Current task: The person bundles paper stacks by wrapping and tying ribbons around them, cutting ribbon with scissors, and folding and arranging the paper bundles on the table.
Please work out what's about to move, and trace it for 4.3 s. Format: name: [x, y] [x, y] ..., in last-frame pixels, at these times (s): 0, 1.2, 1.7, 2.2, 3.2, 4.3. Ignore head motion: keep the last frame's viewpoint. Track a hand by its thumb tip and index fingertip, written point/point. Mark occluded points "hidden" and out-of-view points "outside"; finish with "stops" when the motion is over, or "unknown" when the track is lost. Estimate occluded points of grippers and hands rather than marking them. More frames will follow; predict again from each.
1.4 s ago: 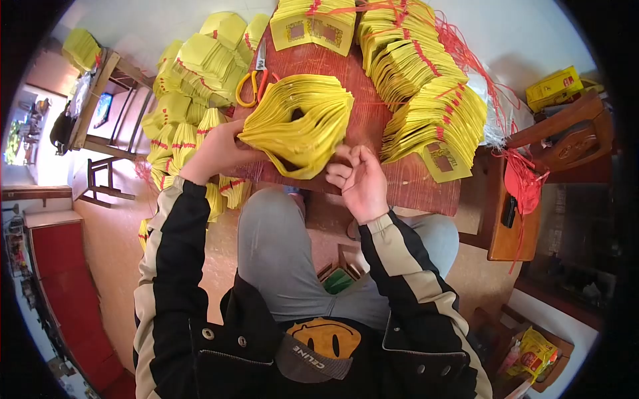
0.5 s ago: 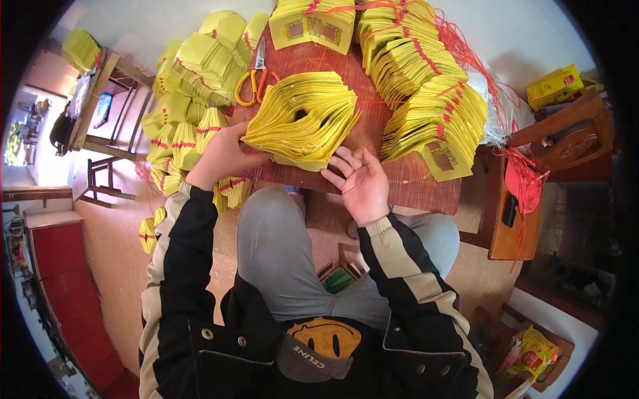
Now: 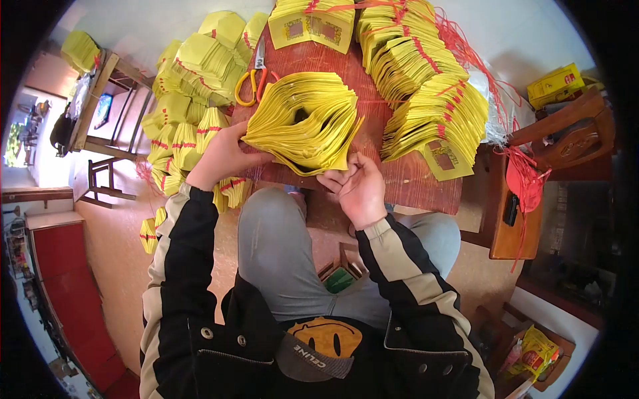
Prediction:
stack of folded yellow paper: [306, 121] [303, 112] [303, 114] [304, 110] [316, 106] [318, 105]
long red ribbon: [349, 160] [341, 156] [299, 157] [315, 148] [318, 143] [327, 141]
left hand: [270, 158]/[265, 129] [262, 134]/[244, 143] [294, 166]/[283, 161] [314, 145]/[312, 163] [335, 144]/[335, 156] [334, 160]/[350, 154]
right hand: [359, 155]/[352, 163] [357, 150]/[346, 160] [357, 150]/[346, 158] [358, 146]/[347, 152] [341, 155]/[336, 156] [334, 157]/[329, 168]

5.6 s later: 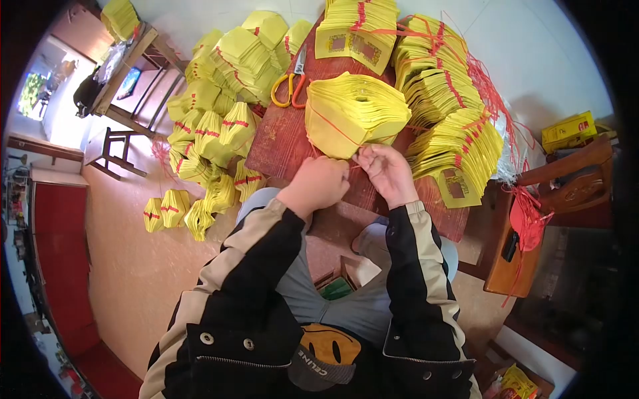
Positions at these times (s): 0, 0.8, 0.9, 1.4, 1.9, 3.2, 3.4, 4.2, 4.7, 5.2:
stack of folded yellow paper: [353, 113] [353, 113] [356, 111] [366, 115] [360, 115] stops
long red ribbon: [354, 146] [354, 151] [356, 150] [352, 151] [351, 162] [362, 168] [360, 173] [360, 164] stops
left hand: [343, 180]/[340, 178] [343, 142]/[335, 148] [345, 128]/[331, 136] [350, 147]/[338, 143] [349, 156]/[344, 157] [351, 166]/[351, 167] [352, 166]/[351, 166] [356, 151]/[354, 152] [352, 144]/[359, 142] [354, 161]/[357, 148]
right hand: [375, 147]/[368, 149] [369, 153]/[360, 155] [367, 155]/[357, 156] [354, 159]/[345, 163] [352, 169]/[346, 172] [371, 170]/[369, 173] [367, 185]/[365, 186] [365, 178]/[360, 187] [364, 176]/[359, 184] [372, 171]/[366, 178]

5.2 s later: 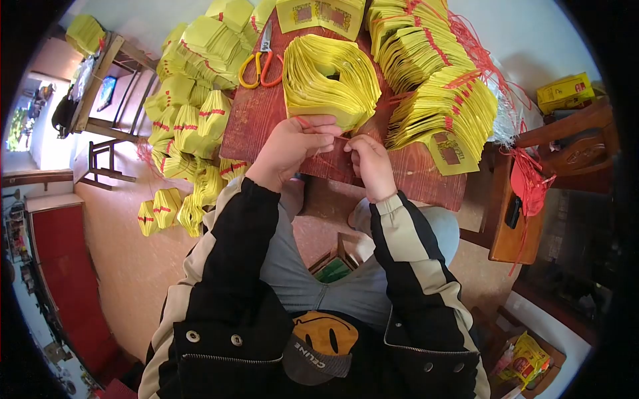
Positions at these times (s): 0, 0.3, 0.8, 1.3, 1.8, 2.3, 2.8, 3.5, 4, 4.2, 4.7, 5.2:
long red ribbon: [341, 138] [339, 136] [324, 135] [325, 130] [323, 122] [326, 124] [318, 135] [330, 133] [333, 136] stops
left hand: [329, 134]/[333, 120] [326, 136]/[321, 123] [297, 139]/[294, 134] [303, 136]/[302, 129] [286, 118]/[282, 115] [293, 126]/[288, 127] [303, 121]/[302, 127] [320, 136]/[327, 134] [326, 139]/[330, 132] [326, 138]/[329, 131] [324, 138]/[323, 137] [327, 133]/[326, 130]
right hand: [353, 143]/[347, 151] [355, 140]/[351, 148] [342, 142]/[340, 141] [344, 130]/[341, 136] [356, 131]/[351, 136] [362, 138]/[354, 145] [326, 157]/[328, 158] [333, 137]/[333, 138] [341, 136]/[336, 140] [338, 140]/[333, 146] [332, 129]/[331, 132] [339, 138]/[337, 144]

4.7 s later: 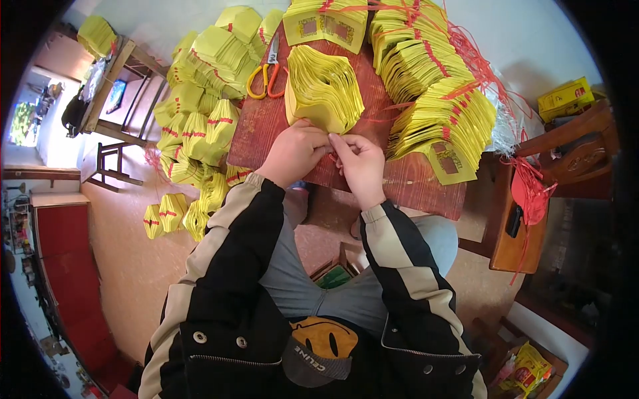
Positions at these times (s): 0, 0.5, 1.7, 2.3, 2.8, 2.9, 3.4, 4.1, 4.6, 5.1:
long red ribbon: [332, 149] [335, 146] [328, 139] [334, 138] [338, 148] [338, 147] [345, 135] [342, 139] [338, 135] [329, 132]
left hand: [326, 148]/[325, 146] [329, 143]/[328, 140] [326, 136]/[323, 127] [328, 137]/[332, 133] [332, 145]/[334, 139] [331, 150]/[333, 145] [323, 143]/[324, 139] [332, 161]/[334, 155] [300, 120]/[287, 105] [299, 117]/[293, 94]
right hand: [334, 139]/[333, 142] [341, 148]/[339, 154] [332, 146]/[332, 139] [341, 136]/[332, 142] [345, 140]/[340, 143] [346, 139]/[342, 142] [360, 134]/[356, 137] [349, 140]/[337, 145] [338, 142]/[334, 150] [364, 128]/[371, 94]

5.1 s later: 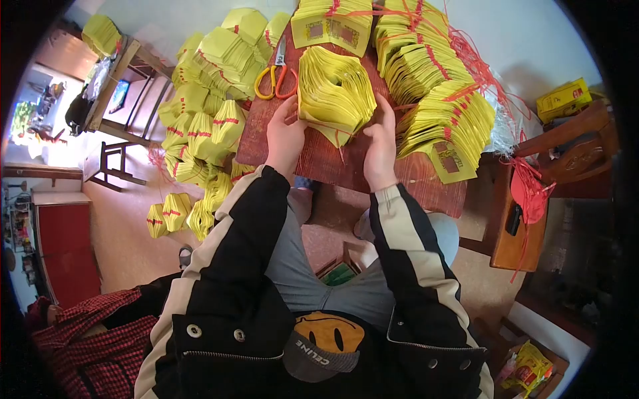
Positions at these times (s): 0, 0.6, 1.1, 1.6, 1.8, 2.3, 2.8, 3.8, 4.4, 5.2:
stack of folded yellow paper: [335, 94] [330, 95] [323, 102] [334, 108] [334, 108] [329, 107] [326, 102] [297, 82] [280, 71] [328, 84]
long red ribbon: [336, 132] [337, 138] hidden hidden hidden [305, 149] [349, 153] [308, 83] [278, 61] [338, 142]
left hand: [308, 117]/[301, 95] [300, 103]/[304, 95] [297, 86]/[306, 79] [292, 90]/[309, 91] [284, 89]/[306, 89] [278, 101]/[302, 106] [348, 159]/[309, 113] [300, 100]/[294, 103] [274, 89]/[276, 90] [332, 126]/[313, 112]
right hand: [371, 128]/[376, 96] [360, 65]/[345, 66] [350, 86]/[352, 80] [374, 94]/[352, 87] [375, 95]/[357, 87] [380, 129]/[372, 117] [348, 163]/[351, 139] [493, 130]/[491, 137] [577, 127]/[571, 128] [314, 173]/[316, 151]

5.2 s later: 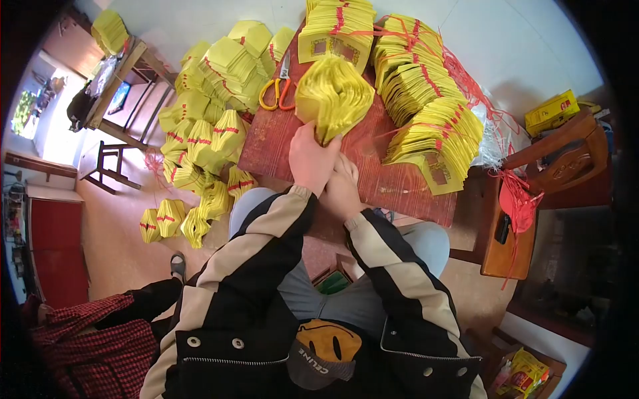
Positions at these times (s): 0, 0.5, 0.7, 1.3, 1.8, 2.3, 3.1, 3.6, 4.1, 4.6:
stack of folded yellow paper: [332, 98] [337, 103] [337, 103] [336, 107] [337, 114] [339, 121] stops
long red ribbon: [339, 152] [330, 158] [330, 158] hidden hidden hidden [352, 159] stops
left hand: [333, 138]/[316, 123] [312, 151]/[309, 136] [298, 100]/[293, 90] [306, 95]/[313, 86] [295, 108]/[290, 76] [316, 134]/[316, 108] [307, 148]/[311, 124] [316, 140]/[313, 111] [316, 145]/[314, 106] [313, 146]/[313, 115]
right hand: [314, 181]/[317, 160] [362, 176]/[375, 168] [369, 116]/[379, 103] [351, 83]/[347, 82] [337, 151]/[370, 120] [362, 135]/[366, 111] [358, 147]/[361, 125] [354, 143]/[360, 123] [358, 139]/[369, 112] [363, 138]/[367, 114]

